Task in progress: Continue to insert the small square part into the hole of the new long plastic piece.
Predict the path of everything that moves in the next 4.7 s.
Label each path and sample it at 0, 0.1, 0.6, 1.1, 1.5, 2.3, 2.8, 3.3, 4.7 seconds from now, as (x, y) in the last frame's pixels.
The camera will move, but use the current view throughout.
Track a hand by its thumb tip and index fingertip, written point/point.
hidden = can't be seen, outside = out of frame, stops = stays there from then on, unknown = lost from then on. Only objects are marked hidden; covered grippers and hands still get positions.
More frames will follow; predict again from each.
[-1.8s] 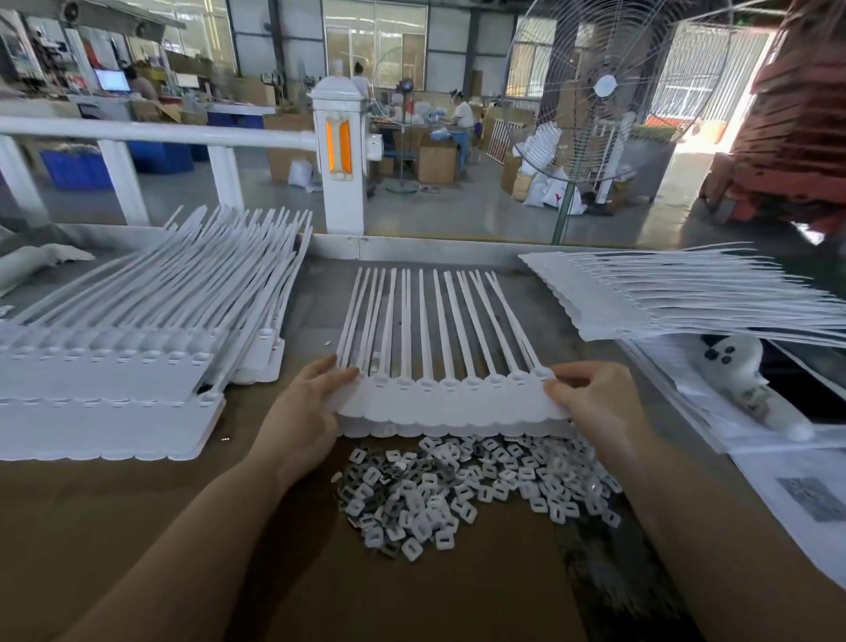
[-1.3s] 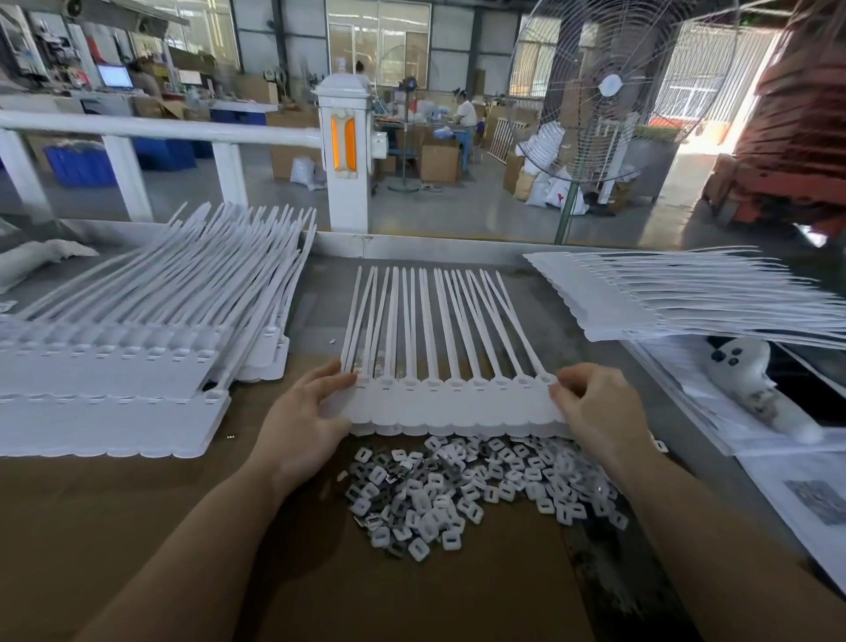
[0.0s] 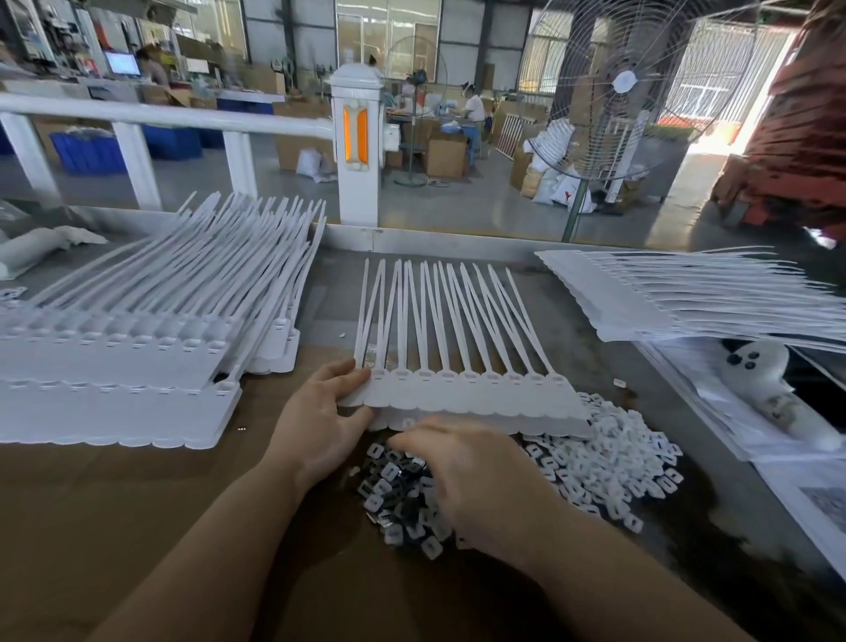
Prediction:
left hand: (373, 398)/(368, 359) (374, 398)/(369, 359) (367, 405)/(370, 359) (371, 395)/(369, 363) (370, 396)/(373, 367) (367, 398)/(373, 377) (369, 401)/(373, 380) (408, 423)/(417, 416) (475, 465)/(461, 452)
right hand: (422, 451)/(382, 429) (402, 450)/(372, 421) (395, 468)/(376, 447) (432, 410)/(409, 402) (502, 379)/(488, 375) (498, 391)/(490, 387) stops

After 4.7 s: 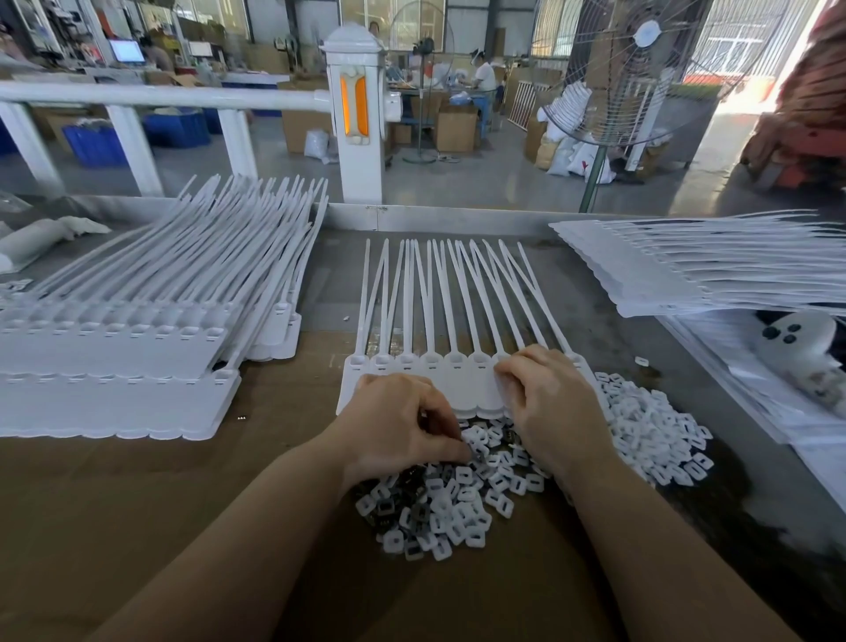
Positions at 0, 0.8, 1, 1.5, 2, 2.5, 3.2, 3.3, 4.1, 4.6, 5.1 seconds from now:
small square metal insert: hidden (454, 421) (438, 388) (349, 354) hidden hidden hidden hidden (357, 360) (357, 360) hidden
small square metal insert: hidden hidden hidden hidden hidden hidden hidden hidden hidden (458, 445) (419, 357)
left hand: (484, 454)/(469, 440) (456, 419)/(464, 415) (435, 393)/(446, 382) (339, 354)/(346, 323) (345, 350)/(361, 324) (341, 355)/(350, 333) (333, 364)/(352, 346) (334, 364)/(354, 344) (451, 417)/(459, 413) (462, 444)/(468, 438) (418, 364)/(425, 357)

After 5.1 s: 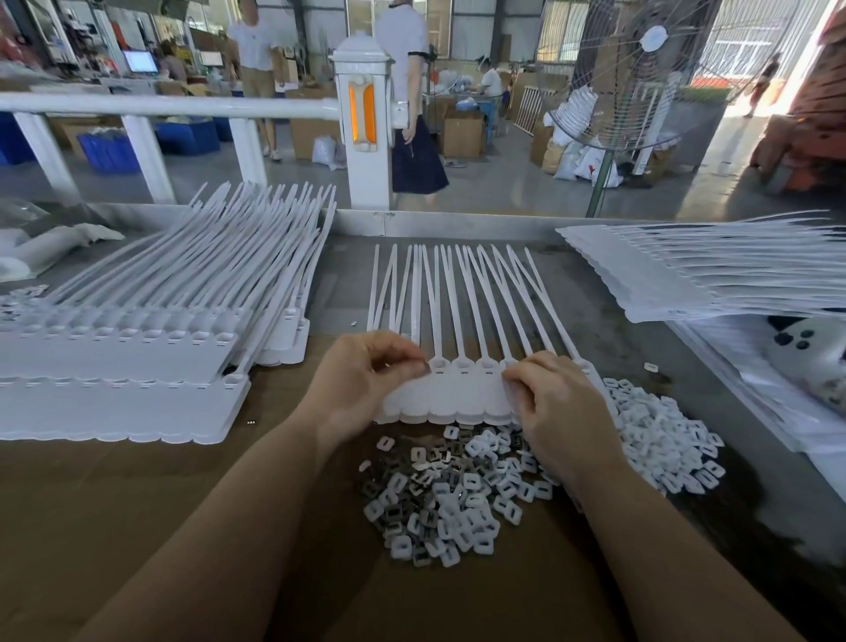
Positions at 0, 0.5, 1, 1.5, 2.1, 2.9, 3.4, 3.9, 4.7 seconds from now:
small square metal insert: (427, 363) (395, 351) (393, 354) (387, 359) (390, 363) hidden hidden (392, 367) hidden
left hand: (425, 369)/(432, 363) (394, 344)/(399, 348) (396, 351)/(398, 353) (390, 347)/(390, 347) (385, 356)/(393, 354) (389, 358)/(397, 358) (394, 360)/(395, 361) (387, 360)/(395, 358) (393, 365)/(395, 366)

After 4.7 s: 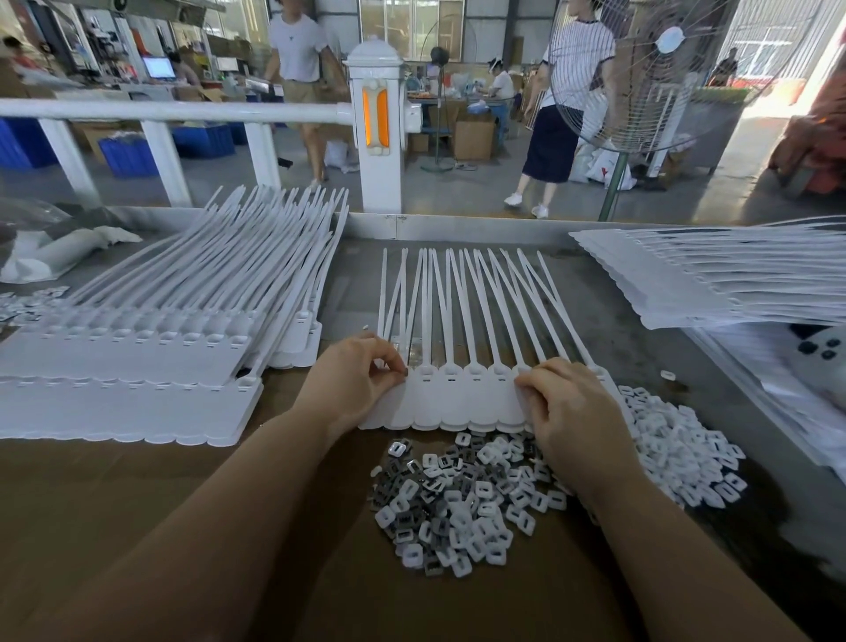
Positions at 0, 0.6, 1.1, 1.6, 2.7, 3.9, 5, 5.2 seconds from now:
white plastic strip of cable seals: (485, 372) (485, 372) (485, 373) (485, 372) (486, 372) (486, 371) (462, 368) (462, 369)
left hand: (405, 370)/(406, 371) (403, 366)/(409, 362) (400, 366)/(406, 368) (397, 368)/(396, 354) (400, 362)/(406, 352) (405, 370)/(391, 354) (404, 388)/(384, 335) (403, 389)/(383, 335)

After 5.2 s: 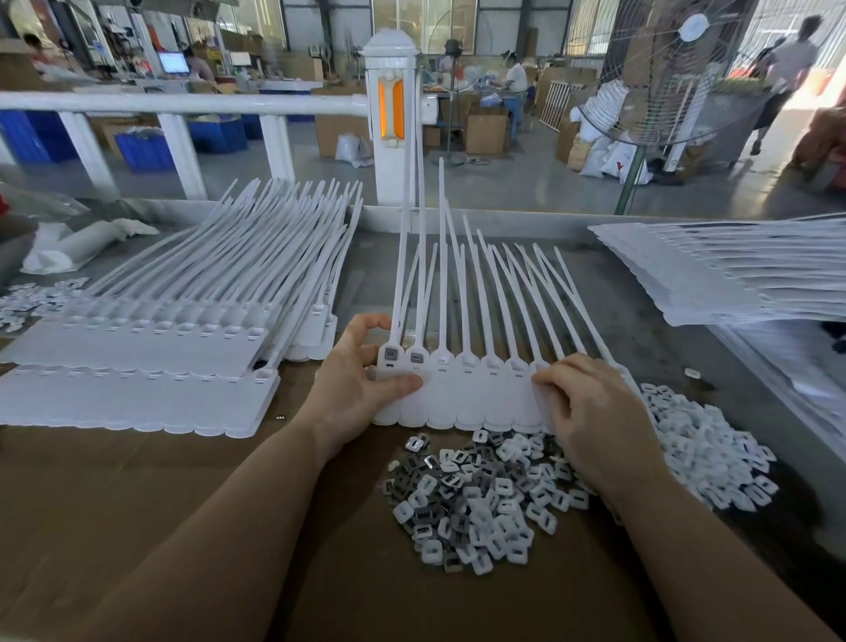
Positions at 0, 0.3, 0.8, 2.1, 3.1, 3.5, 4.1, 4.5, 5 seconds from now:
white plastic strip of cable seals: (480, 364) (480, 364) (502, 367) stops
small square metal insert: hidden hidden hidden (483, 432) (445, 346) (445, 349) (447, 364) hidden hidden
left hand: (420, 383)/(400, 329) (422, 379)/(401, 327) (420, 360)/(406, 336) (486, 427)/(494, 427) (440, 352)/(449, 342) (436, 345)/(442, 345) (438, 355)/(449, 357) (430, 365)/(455, 353) (430, 369)/(451, 344)

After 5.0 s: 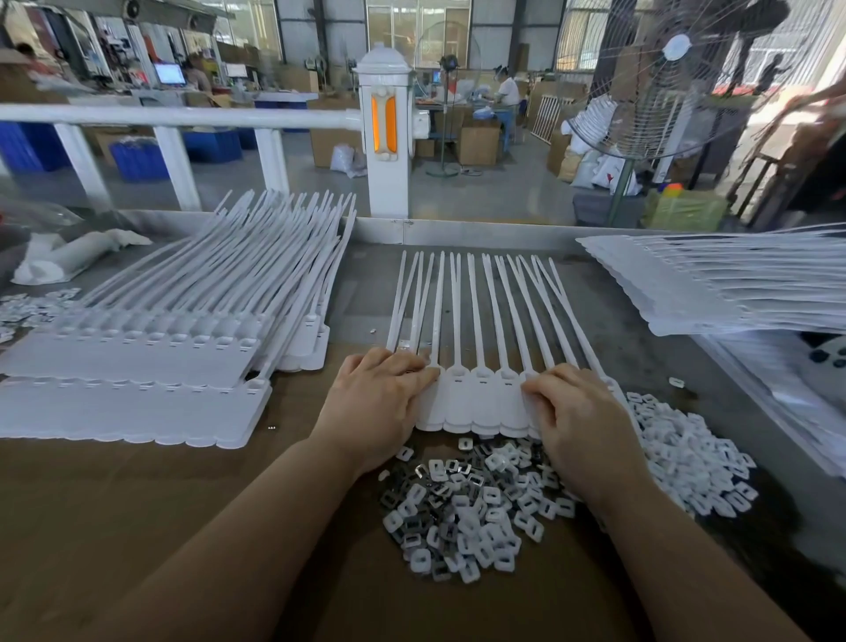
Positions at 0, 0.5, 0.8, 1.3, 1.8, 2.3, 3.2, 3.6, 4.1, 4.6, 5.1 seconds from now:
small square metal insert: hidden hidden hidden hidden hidden hidden (479, 454) (484, 458) (476, 453) (441, 379) (439, 377)
left hand: (420, 379)/(442, 354) (412, 375)/(439, 369) (421, 375)/(436, 372) (452, 406)/(458, 405) (494, 458)/(502, 450) (491, 462)/(488, 445) (477, 448)/(489, 442) (487, 457)/(497, 443) (487, 453)/(475, 449) (443, 377)/(441, 393) (444, 380)/(437, 393)

